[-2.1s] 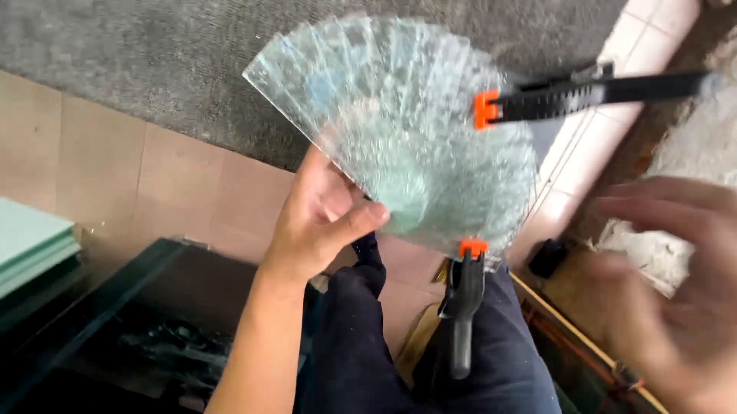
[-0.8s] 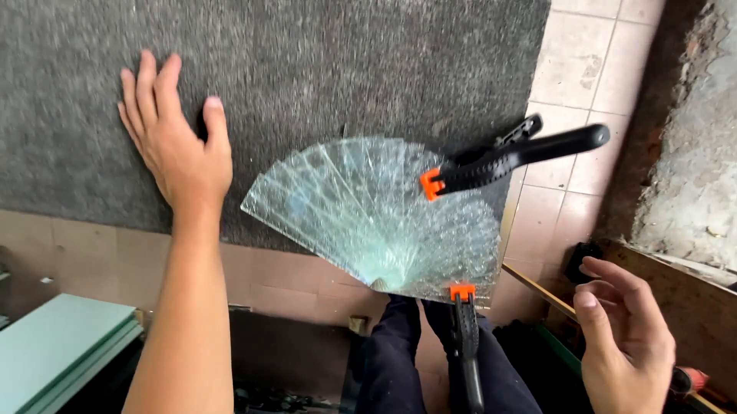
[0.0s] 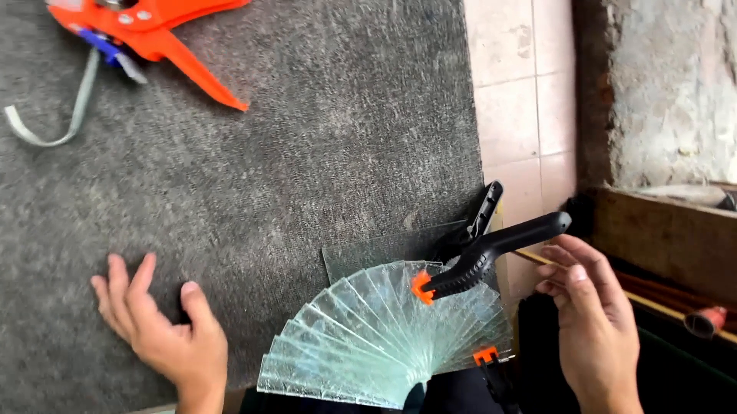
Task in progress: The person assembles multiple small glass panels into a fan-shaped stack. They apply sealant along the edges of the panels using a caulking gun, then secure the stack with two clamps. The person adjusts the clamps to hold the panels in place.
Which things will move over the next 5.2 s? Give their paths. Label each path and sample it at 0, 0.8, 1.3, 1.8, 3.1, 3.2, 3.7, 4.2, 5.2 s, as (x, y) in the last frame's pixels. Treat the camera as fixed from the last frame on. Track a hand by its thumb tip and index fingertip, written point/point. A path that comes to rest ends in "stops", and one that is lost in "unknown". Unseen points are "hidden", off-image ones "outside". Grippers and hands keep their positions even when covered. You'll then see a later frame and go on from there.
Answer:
fan-shaped stack of glass panels: (380, 331) (414, 309) (416, 309) (421, 301) (428, 311) (430, 308) (430, 310) (426, 316) (425, 315)
black spring clamp with orange tips: (481, 248) (481, 248) (476, 240) (477, 246) (493, 247) stops
left hand: (182, 283)/(150, 261) (390, 303)/(401, 266) (388, 289)/(400, 275) (398, 273)/(408, 262) (415, 265)/(424, 260) (417, 265)/(426, 256) (414, 267)/(425, 260) (408, 287)/(405, 271) (404, 281)/(404, 277)
right hand: (576, 269)/(561, 240) (563, 194)/(533, 164) (519, 180)/(493, 158) (503, 206)/(489, 159) (524, 206)/(542, 183) (525, 206)/(543, 185) (528, 215)/(542, 190) (528, 215)/(541, 191) (531, 211)/(547, 191)

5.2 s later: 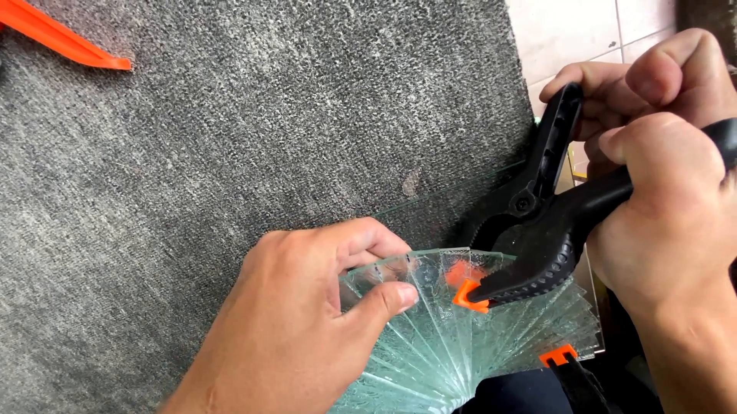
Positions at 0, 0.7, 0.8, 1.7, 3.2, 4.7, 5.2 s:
black spring clamp with orange tips: (558, 213) (544, 222) (544, 221) (539, 218) (534, 223) stops
left hand: (408, 291)/(410, 279) (403, 289)/(439, 261) (404, 287)/(433, 264) (403, 285)/(429, 262) (398, 286)/(439, 259) stops
right hand: (621, 147)/(653, 103) (604, 155)/(636, 131) (598, 155)/(634, 133) (598, 155)/(625, 132) (587, 145)/(615, 133) (602, 164)/(637, 116) (598, 153)/(632, 126)

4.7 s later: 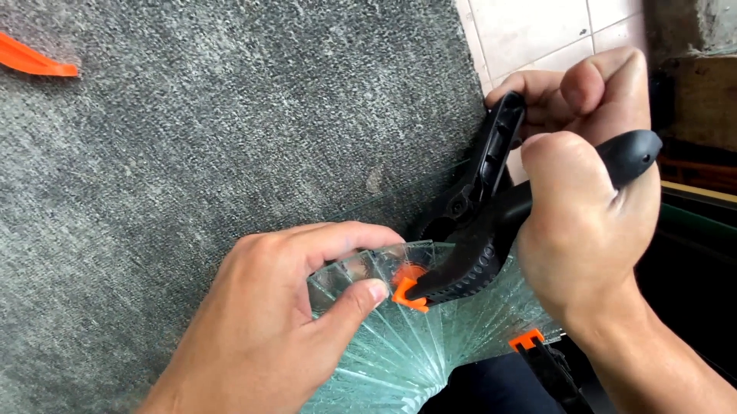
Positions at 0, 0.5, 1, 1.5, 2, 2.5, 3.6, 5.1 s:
fan-shaped stack of glass panels: (417, 322) (413, 324) (413, 322) (413, 323) (413, 324) (415, 322) (397, 338) (438, 396)
black spring clamp with orange tips: (493, 213) (495, 216) (494, 215) (499, 216) (495, 215) (496, 212) (451, 182) (451, 182)
left hand: (378, 284)/(408, 256) (373, 284)/(406, 255) (372, 283)/(408, 249) (370, 282)/(411, 247) (373, 285)/(416, 242) (382, 281)/(416, 236) (385, 277)/(393, 208) outside/(424, 403)
right hand: (548, 156)/(576, 110) (544, 146)/(572, 120) (524, 127)/(555, 99) (534, 166)/(582, 104) (533, 163)/(572, 112) (513, 132)/(552, 99) unknown

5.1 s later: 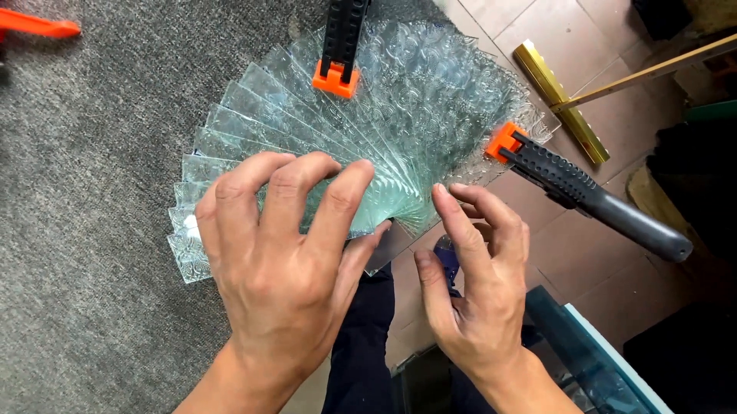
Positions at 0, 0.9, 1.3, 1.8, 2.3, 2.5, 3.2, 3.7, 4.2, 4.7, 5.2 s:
fan-shaped stack of glass panels: (363, 144) (363, 148) (366, 147) (367, 147) (364, 148) (364, 147) (362, 147) (362, 144) (360, 143) (363, 142) (346, 154)
left hand: (391, 206)/(360, 168) (387, 212)/(360, 175) (388, 203)/(350, 161) (394, 205)/(354, 175) (392, 202)/(352, 176) (394, 202)/(351, 175) (392, 204)/(352, 175) (391, 206)/(353, 175) (389, 209)/(349, 170) (389, 209)/(348, 167) (344, 304)/(262, 269)
right hand: (425, 242)/(436, 196) (436, 241)/(437, 188) (429, 214)/(386, 178) (437, 252)/(430, 208) (411, 264)/(428, 223) (402, 269)/(429, 222) (398, 262)/(428, 196) (400, 256)/(419, 190) (398, 261)/(412, 181) (406, 266)/(401, 184) (471, 323)/(492, 249)

